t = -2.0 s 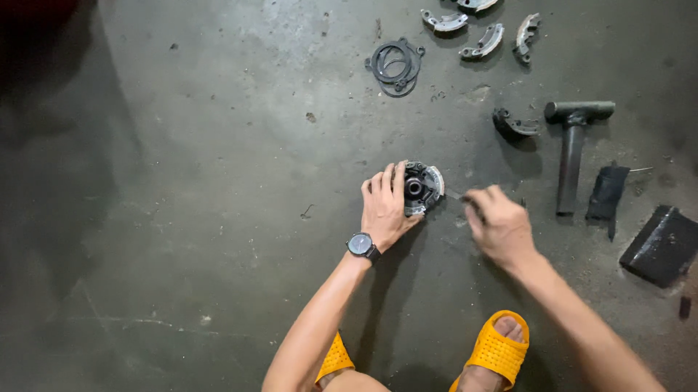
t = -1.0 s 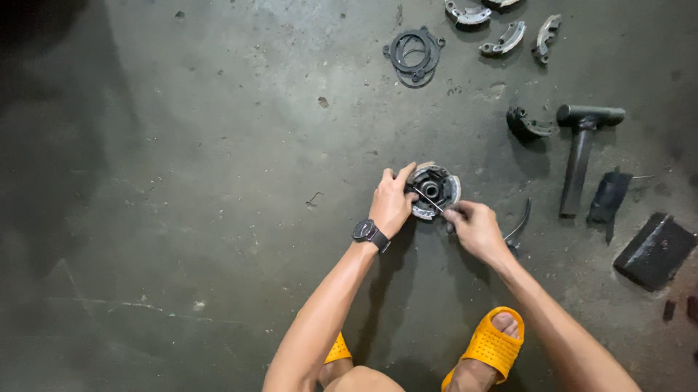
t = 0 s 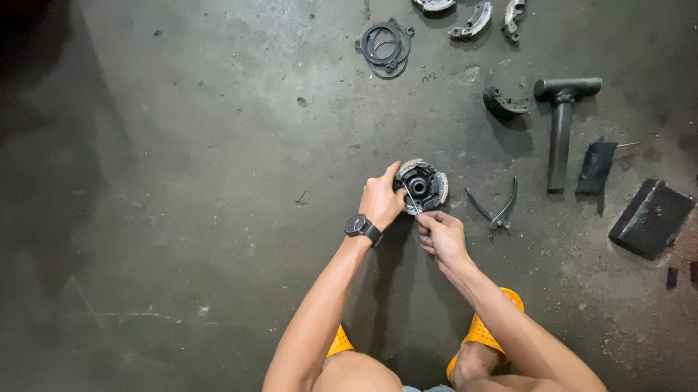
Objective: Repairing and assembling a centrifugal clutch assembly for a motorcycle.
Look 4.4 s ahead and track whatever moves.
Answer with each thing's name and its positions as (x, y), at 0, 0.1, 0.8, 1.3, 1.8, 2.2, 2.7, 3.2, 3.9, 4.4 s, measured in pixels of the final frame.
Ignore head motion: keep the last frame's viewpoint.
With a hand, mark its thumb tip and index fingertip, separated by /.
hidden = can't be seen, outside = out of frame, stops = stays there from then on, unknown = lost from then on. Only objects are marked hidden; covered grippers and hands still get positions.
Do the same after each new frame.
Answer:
round centrifugal clutch assembly: (420, 186) (421, 185) (420, 182) (414, 190) (421, 179) (424, 175) (415, 173) stops
thin metal spring hook rod: (414, 206) (415, 205) (413, 197) (465, 189) (526, 179) (484, 178) (443, 182) (438, 174) stops
left hand: (403, 190)/(397, 160) (403, 189)/(398, 161) (403, 186)/(395, 161) (405, 179)/(404, 165) (404, 179)/(397, 153) (402, 199)/(420, 149) (425, 200)/(410, 152) (431, 192)/(417, 154) stops
right hand: (422, 216)/(420, 219) (419, 215)/(417, 218) (424, 206)/(425, 209) (400, 169)/(406, 159) (525, 183)/(532, 182) (484, 185)/(485, 179) (447, 186)/(454, 183) (442, 182)/(450, 179) (445, 186)/(448, 181) (446, 180)/(450, 180)

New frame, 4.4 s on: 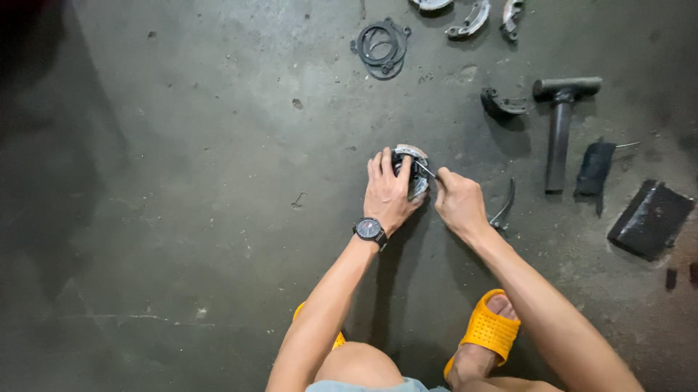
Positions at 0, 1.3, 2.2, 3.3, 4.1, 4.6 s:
thin metal spring hook rod: (431, 173) (483, 156) stops
metal pliers: (501, 215) (506, 215) (451, 167) (440, 172) (413, 188) (413, 189)
left hand: (422, 192)/(407, 152) (364, 138)/(369, 129) (375, 155)/(371, 132) (370, 151)/(374, 136) (381, 158)/(387, 145) (390, 169)/(392, 155)
right hand: (438, 181)/(442, 181) (499, 222)/(508, 210) (447, 182)/(423, 173) (426, 193)/(415, 202) (405, 201)/(414, 208) (407, 197)/(416, 201)

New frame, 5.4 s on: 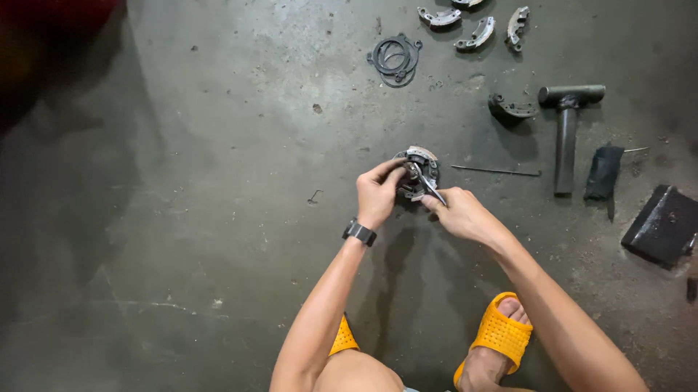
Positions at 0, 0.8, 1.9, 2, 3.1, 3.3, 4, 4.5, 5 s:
metal pliers: (429, 186) (423, 194) (422, 196) (422, 197) (428, 194) (426, 195) (420, 198) stops
left hand: (400, 170)/(402, 160) (402, 178)/(406, 165) (399, 182)/(408, 169) (400, 181)/(408, 169) (387, 166)/(382, 158) (390, 167)/(390, 156) (396, 177)/(399, 165) (395, 185)/(402, 173) (399, 184)/(403, 173)
right hand: (425, 199)/(429, 204) (422, 207)/(428, 207) (417, 212)/(424, 222) (417, 212)/(420, 221) (421, 203)/(429, 213) (418, 204)/(426, 215) (416, 209)/(425, 215) (416, 211)/(428, 220) (412, 215)/(415, 225)

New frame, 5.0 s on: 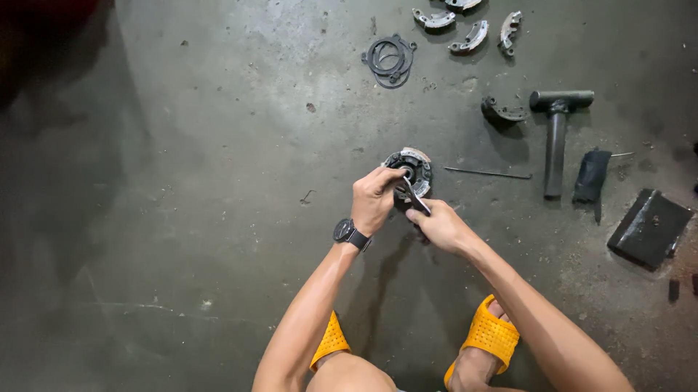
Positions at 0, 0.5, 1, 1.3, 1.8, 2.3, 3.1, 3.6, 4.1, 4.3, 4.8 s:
metal pliers: (416, 198) (418, 199) (418, 199) (435, 194) (437, 167) (446, 170) (468, 191) (457, 173) (444, 159) (443, 160) (460, 144)
left hand: (397, 181)/(402, 170) (390, 185)/(403, 172) (396, 183)/(403, 172) (404, 172)/(403, 161) (408, 189)/(408, 174) (389, 192)/(389, 187) (407, 191)/(403, 181) (410, 194)/(412, 183) (414, 194)/(414, 186) (417, 197)/(417, 187) (405, 196)/(389, 174)
right hand: (409, 212)/(412, 222) (415, 212)/(418, 225) (414, 213)/(417, 227) (428, 203)/(424, 211) (424, 187)/(421, 176) (439, 183)/(434, 179) (469, 200)/(469, 190) (451, 174)/(451, 170) (431, 158)/(433, 156) (432, 160)/(433, 157) (453, 150)/(450, 147)

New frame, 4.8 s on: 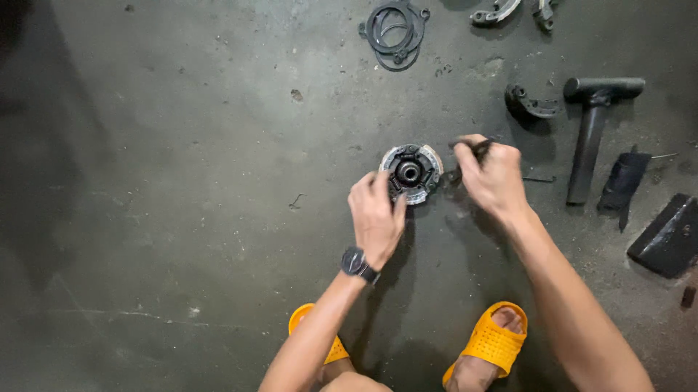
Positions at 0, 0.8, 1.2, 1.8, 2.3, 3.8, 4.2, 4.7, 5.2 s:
thin metal spring hook rod: (534, 180) (534, 180) (534, 180) (489, 173) (435, 199) (414, 202) (410, 201) stops
metal pliers: (474, 149) (435, 193) (425, 190) (520, 226) stops
left hand: (402, 196)/(385, 171) (417, 191)/(375, 142) (415, 192)/(378, 142) (411, 210)/(403, 147) (366, 188)/(362, 166) (393, 189)/(387, 163) stops
right hand: (461, 148)/(458, 142) (428, 171)/(423, 168) (409, 180)/(413, 177) (503, 174)/(507, 168) (445, 203)/(452, 198) (422, 207)/(424, 208) (418, 211)/(418, 217) (413, 207)/(412, 212) (421, 201)/(427, 200)

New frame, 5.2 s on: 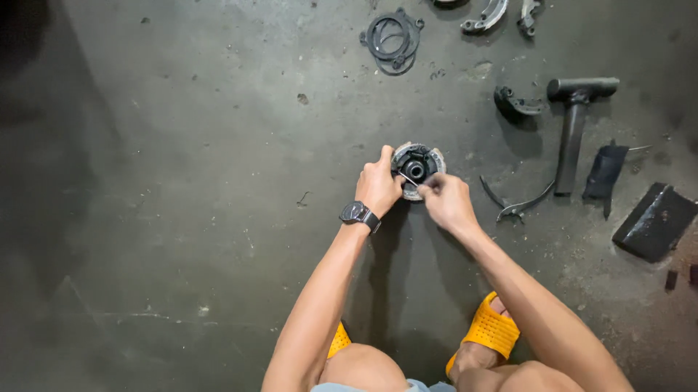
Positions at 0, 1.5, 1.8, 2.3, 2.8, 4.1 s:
round centrifugal clutch assembly: (418, 171) (420, 166) (418, 173) (419, 180) (421, 181) (425, 198)
thin metal spring hook rod: (412, 182) (417, 172) (418, 181) (415, 190) (413, 193) (424, 207)
left hand: (399, 176)/(392, 154) (405, 178)/(393, 141) (403, 183)/(394, 150) (401, 185)/(402, 150) (401, 188)/(404, 152) (407, 182)/(403, 174)
right hand: (422, 187)/(428, 186) (433, 182)/(427, 172) (429, 185)/(433, 182) (424, 197)/(427, 202) (416, 201)/(416, 209) (432, 210)/(441, 206)

